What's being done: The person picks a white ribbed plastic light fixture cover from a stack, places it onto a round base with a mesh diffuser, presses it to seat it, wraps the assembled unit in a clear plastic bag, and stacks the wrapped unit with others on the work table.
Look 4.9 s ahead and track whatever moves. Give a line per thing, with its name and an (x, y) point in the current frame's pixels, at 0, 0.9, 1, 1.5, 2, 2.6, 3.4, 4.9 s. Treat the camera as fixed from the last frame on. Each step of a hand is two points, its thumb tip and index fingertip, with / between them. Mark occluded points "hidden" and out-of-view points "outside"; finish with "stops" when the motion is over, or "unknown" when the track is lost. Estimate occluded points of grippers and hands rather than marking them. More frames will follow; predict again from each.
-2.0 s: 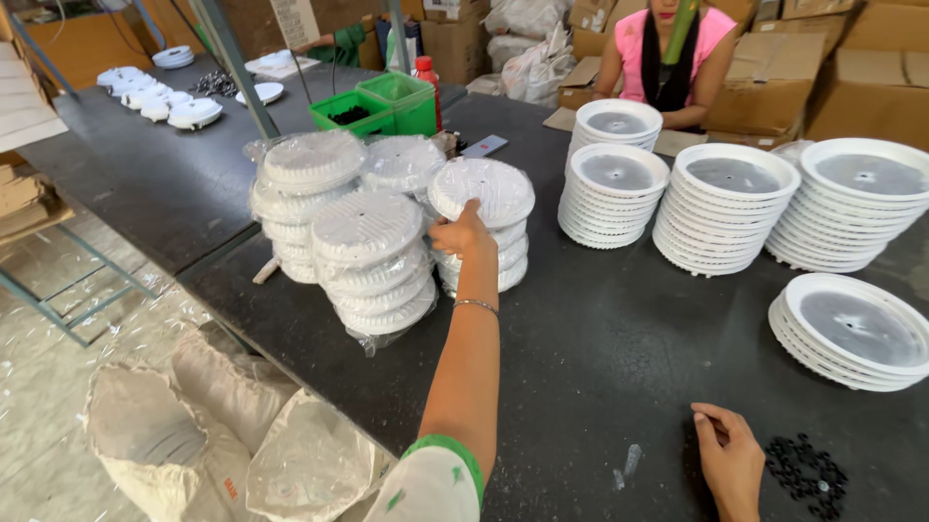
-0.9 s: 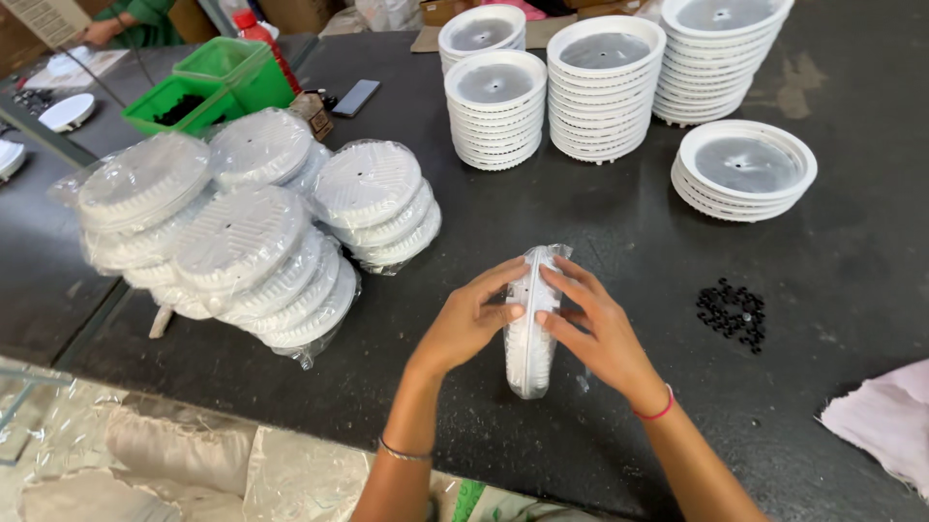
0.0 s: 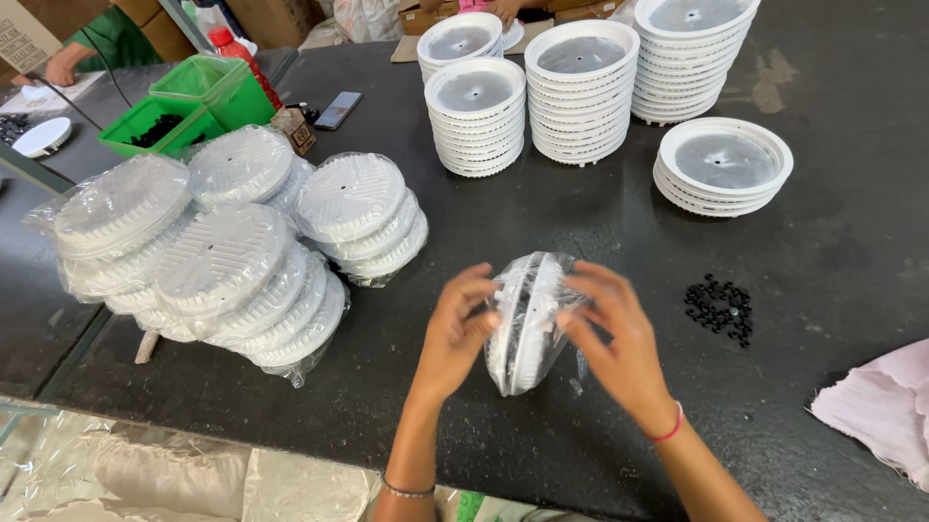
white ribbed round light housing: (511, 325) (496, 344) (509, 352) (535, 363) (537, 359) (612, 355) (621, 357) (621, 357)
white ribbed round light housing: (540, 325) (518, 349) (531, 358) hidden hidden hidden hidden hidden
clear plastic bag: (528, 319) (533, 331) (539, 335) (560, 358) (559, 355) (506, 351) (533, 335) (538, 342)
left hand: (497, 315)/(495, 288) (490, 288)/(487, 285) (509, 293)/(505, 289) (580, 332)/(576, 320) (482, 309)/(477, 312) (478, 281)/(459, 285) (513, 302)/(521, 303) (542, 306)/(537, 297)
right hand: (563, 325)/(570, 288) (615, 315)/(607, 301) (607, 324)/(591, 308) (611, 357)/(634, 305) (591, 333)/(587, 334) (691, 372)/(681, 367) (699, 316)/(701, 310) (651, 358)/(645, 349)

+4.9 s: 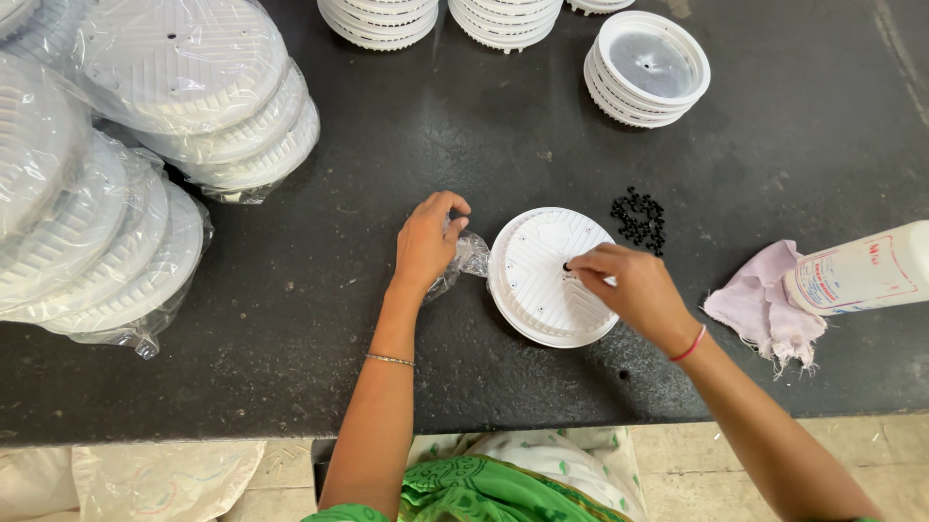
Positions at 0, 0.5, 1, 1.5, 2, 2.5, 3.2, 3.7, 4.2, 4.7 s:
white ribbed round light housing: (557, 274) (558, 274) (557, 279) (586, 287) (707, 187) (675, 45) (663, 54) stops
white ribbed round light housing: hidden hidden hidden (557, 280) (557, 280) (557, 280) (557, 280) (557, 279) (492, 260) (501, 276)
clear plastic bag: (462, 261) (457, 271) (456, 289) (462, 298) (451, 252) (452, 260) (428, 251) (421, 268) (406, 296) (424, 306)
small black rubber grommet: (566, 267) (565, 269) (579, 275) (590, 280) (680, 188) (663, 56) (653, 55) stops
left hand: (465, 221)/(460, 211) (485, 247)/(469, 236) (480, 266)/(483, 253) (476, 265)/(513, 266) (436, 221)/(456, 205) (479, 241)/(454, 233) (409, 209)/(420, 190) (427, 193)/(412, 217) (409, 191)/(439, 203) (453, 217)/(455, 215)
right hand: (581, 273)/(575, 264) (568, 272)/(559, 207) (562, 275)/(542, 212) (664, 293)/(640, 289) (755, 222)/(748, 214) (642, 70)/(643, 65) (618, 174)/(613, 159) (546, 352)/(537, 324) (571, 264)/(545, 256) (659, 253)/(663, 245)

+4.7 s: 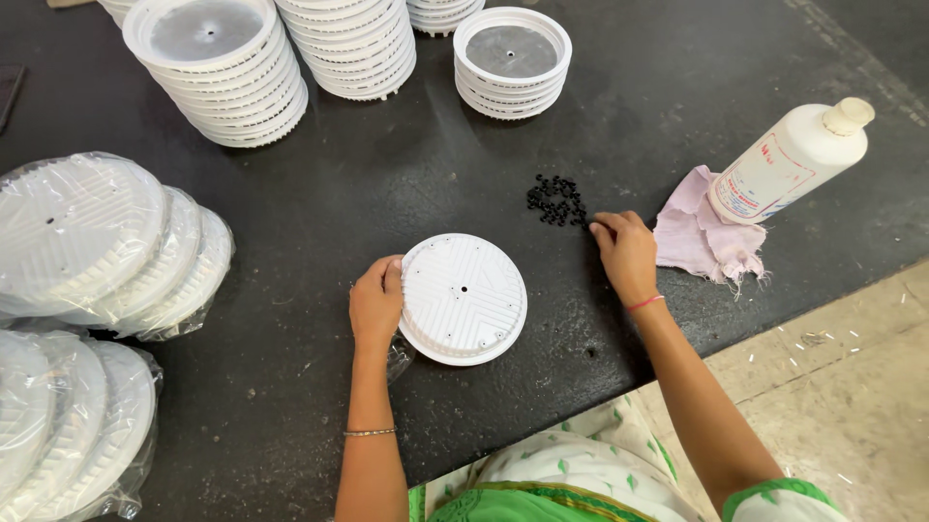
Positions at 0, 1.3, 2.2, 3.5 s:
left hand: (394, 264)/(398, 260) (407, 257)/(411, 255) (409, 258)/(413, 255) (403, 249)/(408, 242)
right hand: (593, 222)/(595, 213) (480, 289)/(472, 275) (482, 291)/(474, 275) (504, 235)/(499, 203)

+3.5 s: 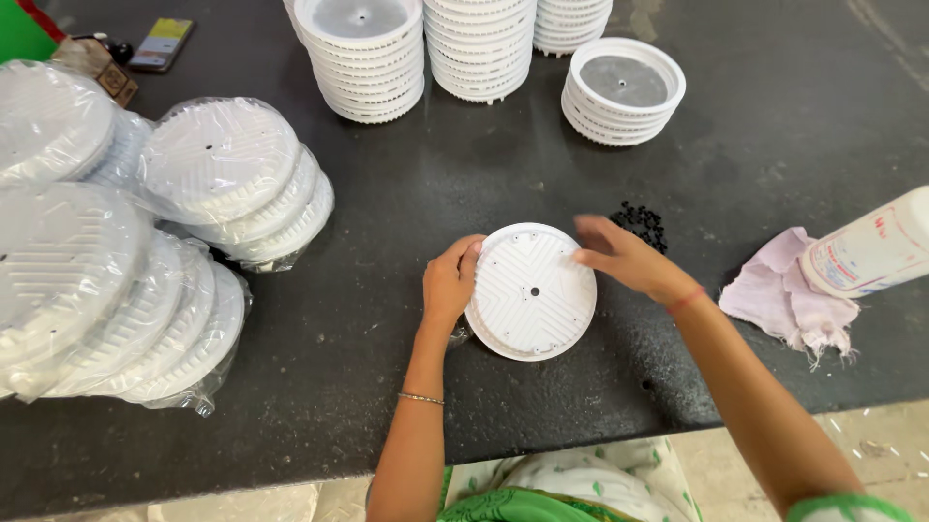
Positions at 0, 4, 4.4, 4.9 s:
clear plastic bag: (460, 332) outside hidden hidden
white ribbed round light housing: (52, 273) (52, 273) (52, 273) (116, 237)
clear plastic bag: (57, 278) (57, 278) (57, 278) (117, 245)
left hand: (477, 245)/(482, 239) (229, 510)/(203, 515) outside (80, 238)/outside

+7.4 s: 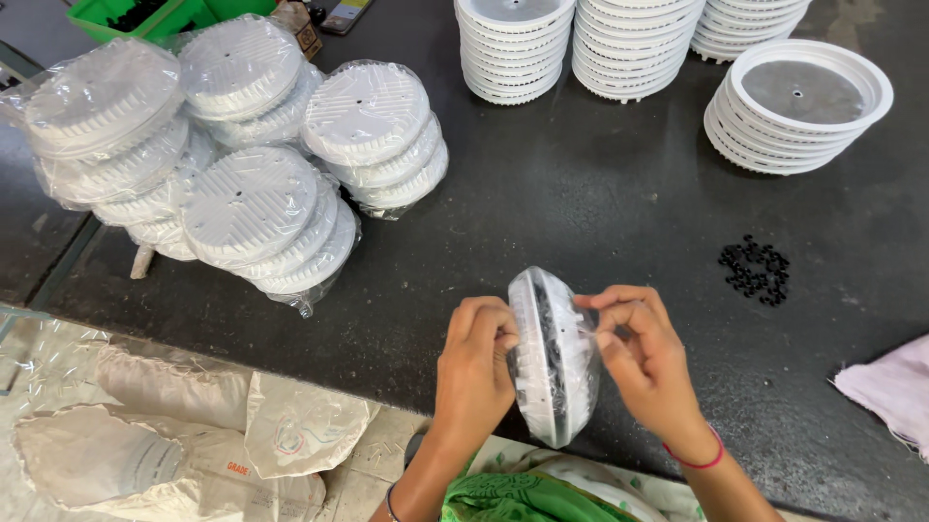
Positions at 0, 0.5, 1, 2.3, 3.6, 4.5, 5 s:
white ribbed round light housing: (534, 357) (530, 358) (509, 315) (569, 329) (654, 302) stops
white ribbed round light housing: (570, 357) (557, 358) (539, 316) hidden hidden hidden hidden
clear plastic bag: (555, 354) (543, 355) (537, 306) (587, 329) (523, 314) (537, 270) (533, 260)
left hand: (508, 335)/(512, 330) (524, 337)/(524, 330) (469, 275)/(469, 275) (616, 323)/(611, 318) (522, 312)/(510, 267) (544, 227)/(525, 240) unknown
right hand: (597, 336)/(593, 335) (555, 358)/(558, 340) (619, 312)/(620, 307) (681, 337)/(666, 344) (711, 348)/(702, 355) (765, 325)/(768, 316) (731, 323)/(733, 316)

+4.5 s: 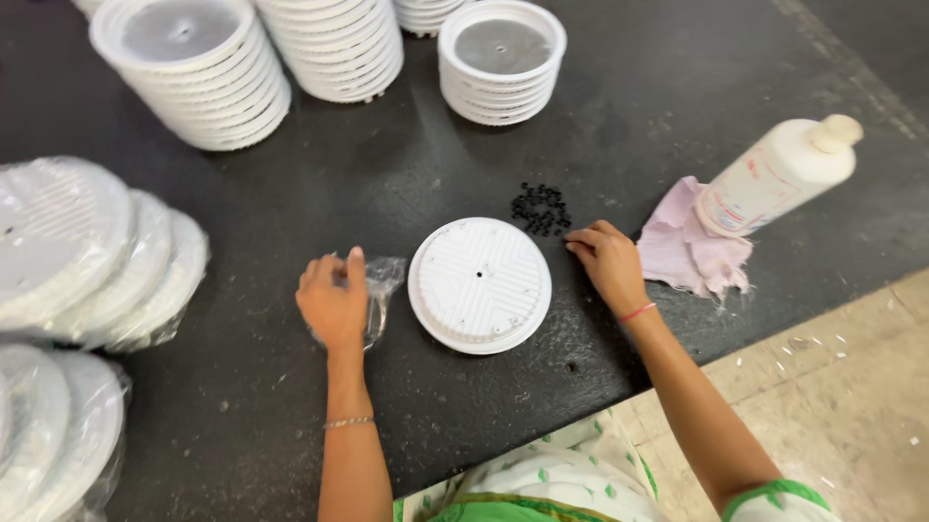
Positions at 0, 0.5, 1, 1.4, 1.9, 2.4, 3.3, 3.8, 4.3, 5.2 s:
white ribbed round light housing: (479, 283) (479, 283) (479, 283) (479, 283) (479, 283) (482, 280) (482, 285) (566, 310) (554, 238) (422, 217)
clear plastic bag: (373, 296) (366, 288) (360, 280) (380, 312) (394, 317) (388, 321) (383, 341) (382, 333) (375, 325) (385, 328)
small black rubber grommet: hidden hidden (550, 244) (498, 249) (495, 263) (495, 265) (489, 276) (577, 299) (550, 244) (431, 214)
right hand: (571, 246)/(570, 238) (549, 256)/(548, 249) (551, 251)/(550, 240) (507, 254)/(502, 241) (503, 270)/(493, 257) (497, 264)/(474, 215) (498, 262)/(487, 198) (632, 281)/(609, 284) (628, 252)/(616, 239) (495, 265)/(473, 228)

